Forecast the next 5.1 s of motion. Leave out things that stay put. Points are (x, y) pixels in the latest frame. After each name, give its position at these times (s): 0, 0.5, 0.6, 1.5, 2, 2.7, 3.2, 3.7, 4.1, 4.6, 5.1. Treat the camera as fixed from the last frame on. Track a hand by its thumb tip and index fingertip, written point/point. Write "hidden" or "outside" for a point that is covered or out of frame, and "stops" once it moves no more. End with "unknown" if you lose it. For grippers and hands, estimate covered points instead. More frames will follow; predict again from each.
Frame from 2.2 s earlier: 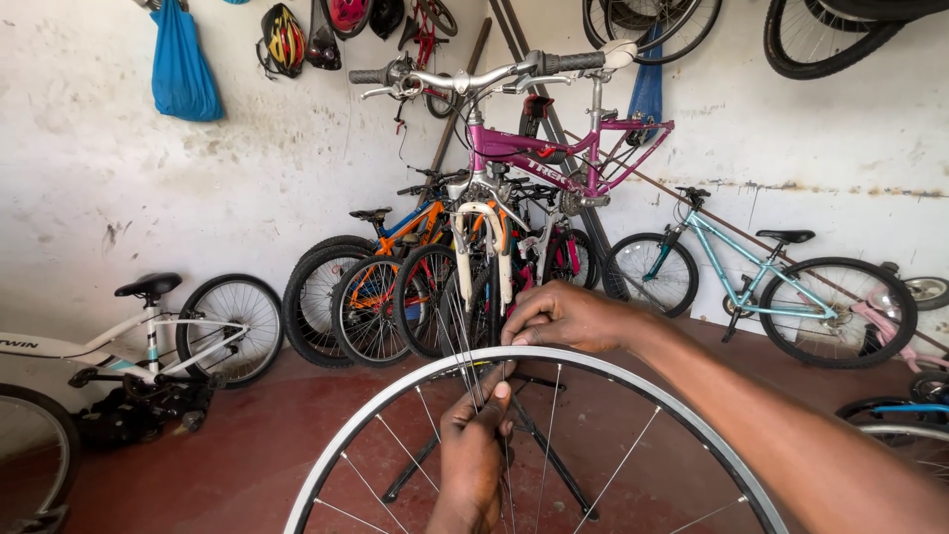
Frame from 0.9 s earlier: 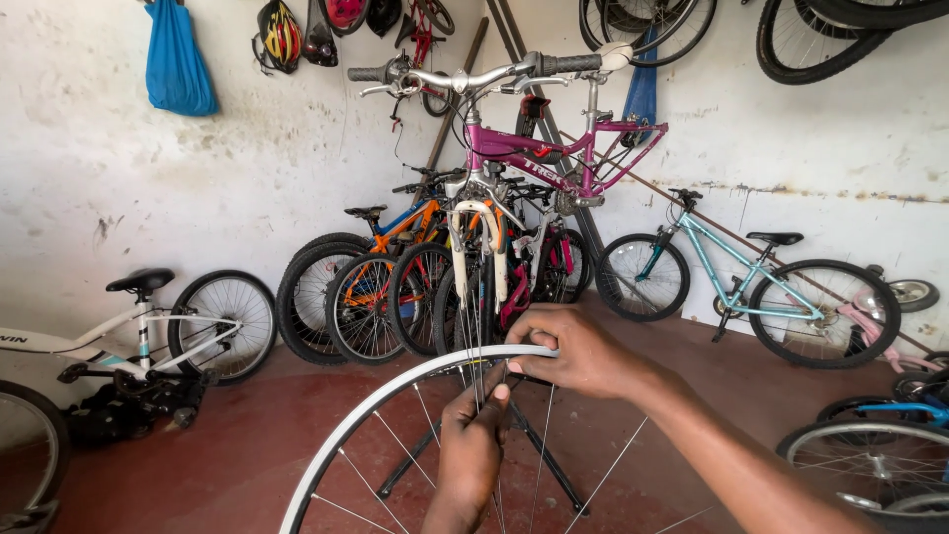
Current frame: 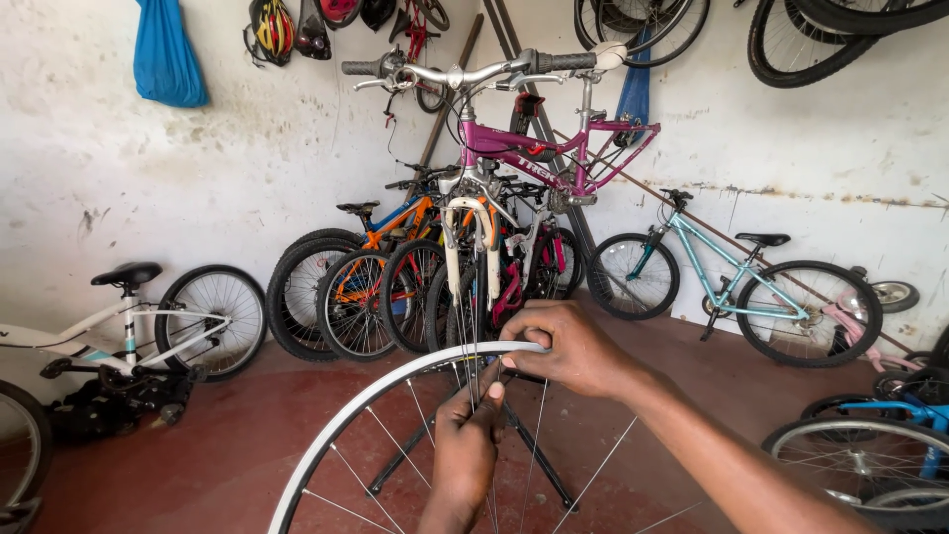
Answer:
bunch of loose metal spokes: (470, 356) (446, 345) (444, 344) (439, 340) (434, 339) (434, 339) (447, 343) (450, 342) (449, 340) (446, 341) (431, 336)
left hand: (496, 390)/(507, 363) (501, 371)/(497, 373) (499, 369)/(499, 373) (493, 369)/(492, 374) (492, 367)/(492, 367) (491, 367)/(482, 374) (481, 368)/(488, 380) (482, 369)/(486, 377) (482, 371)/(488, 381) (486, 374)/(484, 375) (478, 372)/(479, 367)
right hand: (510, 364)/(508, 353) (514, 350)/(503, 350) (514, 345)/(503, 350) (502, 346)/(493, 352) (500, 341)/(493, 347) (494, 341)/(487, 350) (495, 342)/(491, 346) (493, 343)/(486, 348) (489, 342)/(484, 344) (491, 344)/(486, 346) (488, 336)/(484, 340)

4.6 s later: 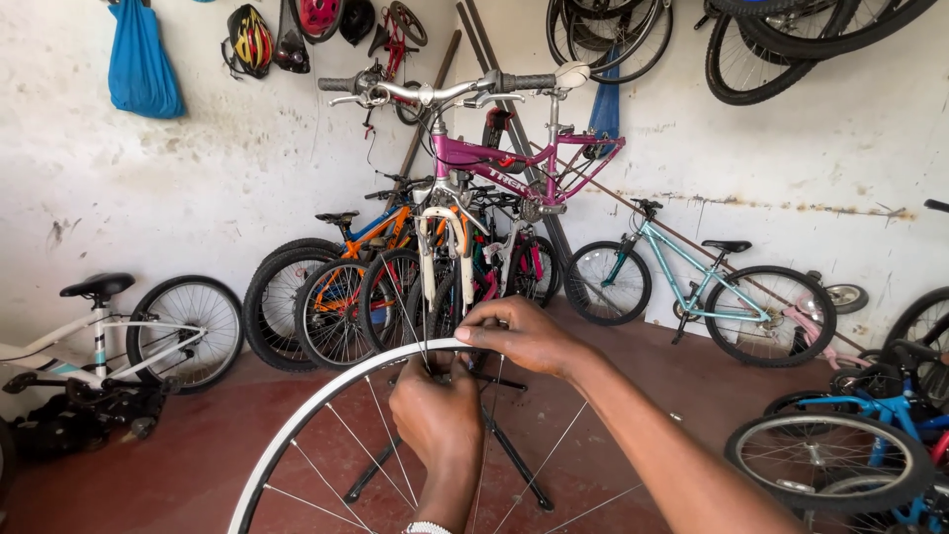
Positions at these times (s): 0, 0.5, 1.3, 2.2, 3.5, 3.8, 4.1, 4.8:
silver-rimmed bicycle wheel without tire: (489, 454) (483, 453) (487, 455) (482, 452) (487, 452) (483, 449) (482, 449) (503, 438)
bunch of loose metal spokes: (418, 338) (404, 333) (418, 331) (408, 333) (432, 320) (412, 290) (421, 185) (424, 286)
left hand: (457, 369)/(455, 371) (449, 367)/(451, 363) (454, 358)/(457, 369) (451, 361)/(457, 371) (444, 363)/(446, 376) (426, 332)/(432, 350) (433, 215)/(449, 277) (419, 307)/(399, 358)
right hand: (461, 341)/(457, 343) (459, 333)/(456, 338) (468, 300)/(466, 341) (456, 315)/(460, 336) (470, 296)/(470, 337) (512, 271)/(496, 312) (527, 273)/(504, 304) (591, 426)/(578, 436)

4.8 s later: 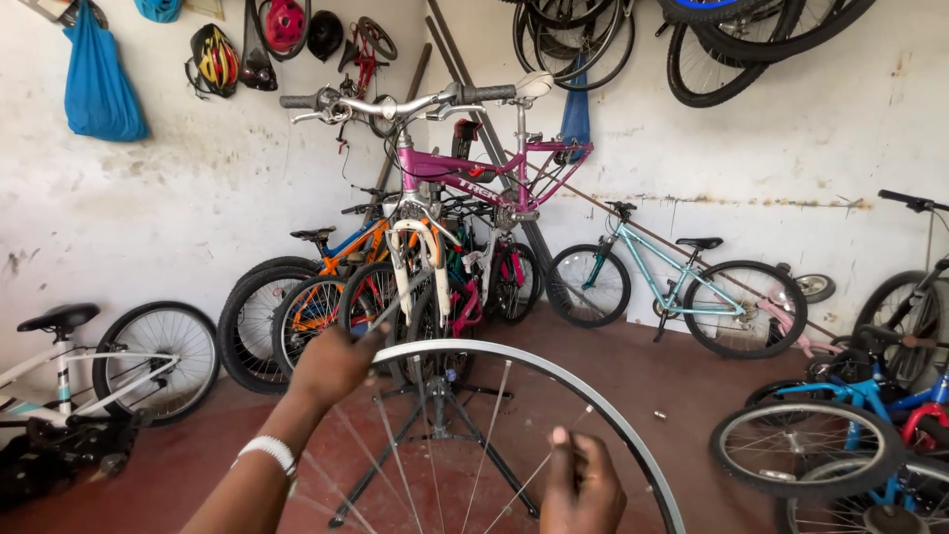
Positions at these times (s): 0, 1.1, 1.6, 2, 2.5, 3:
silver-rimmed bicycle wheel without tire: (474, 457) (440, 459) (436, 461) (449, 461) (431, 464) (436, 465)
bunch of loose metal spokes: (390, 310) (212, 436) (424, 322) (450, 315) stops
left hand: (386, 331)/(368, 384) (221, 457)/(243, 526) (396, 354)/(385, 383) (425, 343)/(418, 366) (419, 341)/(413, 366) (426, 350)/(408, 373)
right hand: (560, 438)/(550, 449) (470, 381)/(463, 372) (461, 376)/(439, 374) (467, 377)/(468, 376) (459, 382)/(463, 381) (465, 387)/(461, 380)

